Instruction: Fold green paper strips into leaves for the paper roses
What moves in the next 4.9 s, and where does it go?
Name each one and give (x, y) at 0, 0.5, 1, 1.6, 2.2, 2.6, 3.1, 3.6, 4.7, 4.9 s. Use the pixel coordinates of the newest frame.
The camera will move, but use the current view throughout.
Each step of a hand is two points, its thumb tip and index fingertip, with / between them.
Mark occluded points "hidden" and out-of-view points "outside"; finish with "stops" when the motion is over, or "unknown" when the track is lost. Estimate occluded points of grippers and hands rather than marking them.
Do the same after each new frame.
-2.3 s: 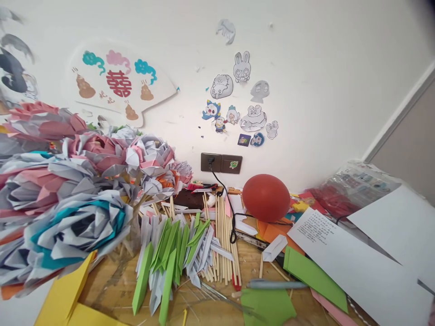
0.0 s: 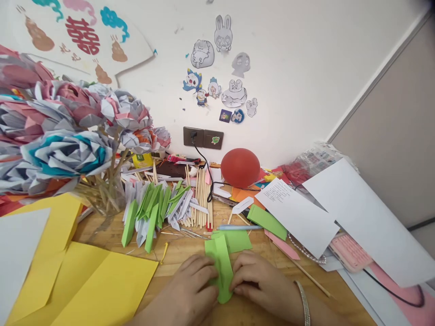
left hand: (218, 286)/(221, 299) (215, 283)/(216, 291) (215, 279)/(217, 284) (215, 277)/(217, 282) (218, 274)/(218, 281) (219, 274)/(219, 280) (219, 274)/(217, 280) (218, 270)/(219, 280) (218, 274)/(217, 283) (217, 275)/(217, 282)
right hand: (229, 288)/(228, 298) (225, 290)/(229, 286) (227, 285)/(227, 284) (229, 279)/(226, 281) (227, 277)/(228, 279) (228, 276)/(230, 279) (228, 273)/(228, 279) (229, 282)/(228, 279) (232, 274)/(229, 279) (238, 268)/(231, 272)

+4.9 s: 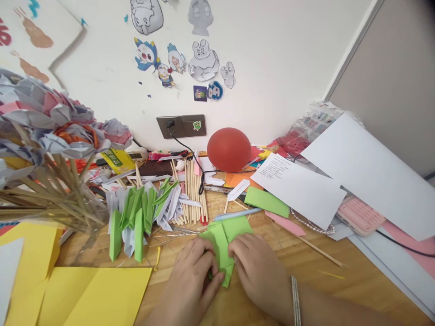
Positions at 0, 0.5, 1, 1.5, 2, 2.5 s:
left hand: (217, 269)/(218, 277) (217, 269)/(216, 278) (218, 270)/(210, 279) (218, 265)/(211, 278) (208, 272)/(216, 275) (214, 272)/(215, 275)
right hand: (239, 258)/(232, 264) (232, 277)/(227, 275) (228, 280)/(228, 278) (225, 291)/(226, 280) (235, 267)/(230, 273) (233, 270)/(226, 271)

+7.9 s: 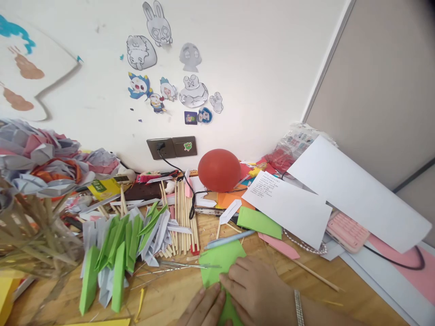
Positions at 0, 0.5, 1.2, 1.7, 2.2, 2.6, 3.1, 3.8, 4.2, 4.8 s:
folded green paper leaf: (228, 310) (230, 308) (223, 321) (222, 320) (221, 314) (221, 313) (222, 315) (221, 308) (222, 314) (223, 311)
right hand: (230, 293)/(225, 288) (240, 303)/(241, 300) outside outside outside outside (233, 325)/outside outside/(232, 325) outside (231, 317)/(235, 313)

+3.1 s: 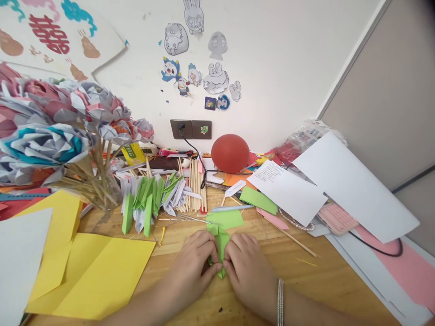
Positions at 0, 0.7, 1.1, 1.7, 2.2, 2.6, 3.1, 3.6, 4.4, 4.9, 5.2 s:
folded green paper leaf: (220, 252) (219, 248) (219, 251) (220, 250) (218, 248) (219, 248) (220, 250) (222, 245) (219, 255) (215, 253) (213, 261)
left hand: (218, 261)/(216, 267) (218, 258)/(215, 266) (217, 258)/(215, 266) (217, 258)/(214, 263) (211, 258)/(216, 234) (213, 260)/(218, 237) (209, 256)/(218, 241) unknown
right hand: (226, 260)/(227, 264) (217, 273)/(225, 260) (224, 261)/(227, 260) (225, 257)/(229, 254) (226, 255)/(228, 239) (224, 256)/(223, 234) (225, 258)/(222, 234) (234, 249)/(232, 236) (229, 258)/(230, 248) (232, 258)/(224, 242) (226, 255)/(217, 245)

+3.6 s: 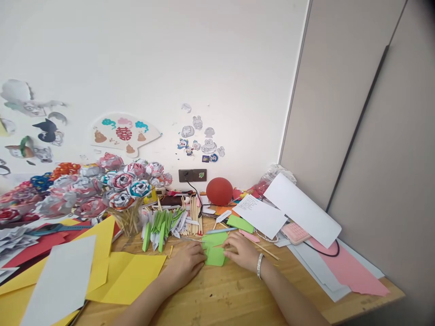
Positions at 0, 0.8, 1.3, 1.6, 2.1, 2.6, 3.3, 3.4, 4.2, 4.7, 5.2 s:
folded green paper leaf: (215, 256) (213, 262) (210, 261) (208, 262) (200, 256) (204, 265) (202, 265) (202, 264) (198, 260) (202, 243) (204, 251)
right hand: (223, 258)/(222, 249) (220, 265)/(221, 258) (221, 265)/(216, 252) (217, 260)/(211, 252) (204, 242)/(203, 244) (205, 250)/(203, 252) (202, 246)/(202, 250) (203, 246)/(201, 248) (204, 242)/(198, 245) (206, 239)/(207, 244) (208, 243)/(203, 245)

